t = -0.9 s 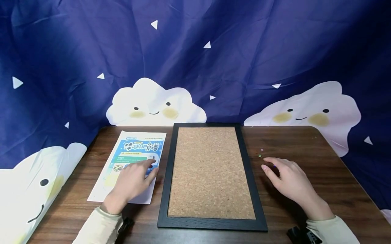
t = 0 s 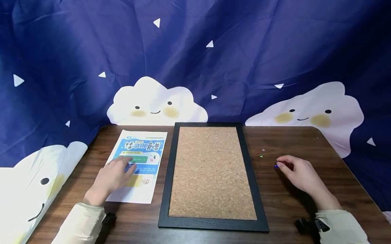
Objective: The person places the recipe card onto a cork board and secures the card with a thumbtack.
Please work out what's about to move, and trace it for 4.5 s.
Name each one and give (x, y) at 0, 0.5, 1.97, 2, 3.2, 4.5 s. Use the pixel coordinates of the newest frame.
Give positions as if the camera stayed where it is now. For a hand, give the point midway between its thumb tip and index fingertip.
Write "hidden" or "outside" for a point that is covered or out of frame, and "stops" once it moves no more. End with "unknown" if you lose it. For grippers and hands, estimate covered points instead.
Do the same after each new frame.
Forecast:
colorful printed recipe card: (131, 164) (131, 164) (131, 164) (131, 164) (128, 162) (172, 160)
blue thumbtack: (276, 166) hidden hidden hidden (275, 168) (269, 162)
left hand: (139, 163) (125, 160) (117, 162) (117, 162) (105, 159) (152, 158)
right hand: (282, 162) (281, 165) (280, 168) (280, 168) (280, 166) (274, 160)

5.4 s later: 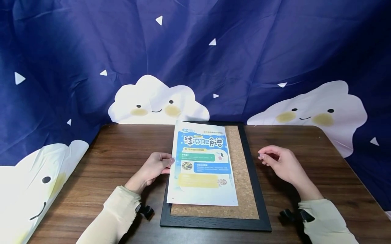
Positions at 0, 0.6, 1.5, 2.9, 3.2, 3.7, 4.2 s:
colorful printed recipe card: (202, 162) (209, 163) stops
blue thumbtack: (259, 156) (253, 156) (244, 155) (225, 147) (218, 145) (211, 141) (203, 137)
left hand: (180, 160) (187, 159) (188, 157) (190, 160) stops
right hand: (264, 154) (259, 154) (249, 155) (229, 148) (223, 144) (215, 139) (208, 136)

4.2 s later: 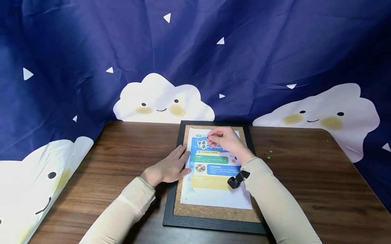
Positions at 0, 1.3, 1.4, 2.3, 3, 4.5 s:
blue thumbtack: (208, 138) (192, 131) stops
right hand: (213, 137) (197, 130) (196, 131) (196, 131) (198, 134) (207, 152)

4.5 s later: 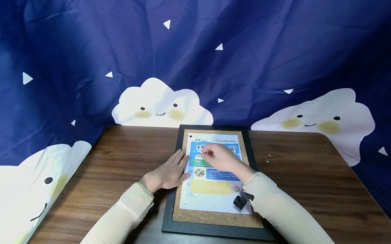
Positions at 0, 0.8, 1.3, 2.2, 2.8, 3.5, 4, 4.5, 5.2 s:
green thumbtack: (267, 161) (267, 161) (267, 161) (267, 161) (266, 161) (267, 162) (264, 160) (256, 155) (248, 147)
right hand: (206, 156) (232, 164) (248, 165) (271, 160) (272, 161) (272, 163) (269, 160) (262, 154) (254, 147)

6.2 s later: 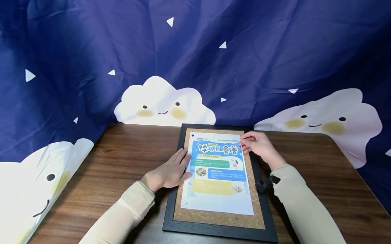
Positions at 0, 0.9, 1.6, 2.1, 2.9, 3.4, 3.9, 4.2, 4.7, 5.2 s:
right hand: (245, 140) (240, 136) (240, 137) (239, 138) (240, 137) (240, 138) (240, 139) (241, 139) (246, 140) (257, 147)

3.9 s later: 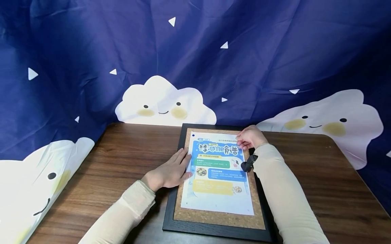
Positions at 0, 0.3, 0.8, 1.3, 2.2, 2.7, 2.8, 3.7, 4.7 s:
pink thumbtack: hidden hidden hidden hidden (273, 156) (272, 155) (273, 156) (275, 161) (257, 172)
right hand: (241, 139) (242, 139) (246, 141) (258, 147) (280, 155) (278, 156) (278, 157) (280, 162) (262, 171)

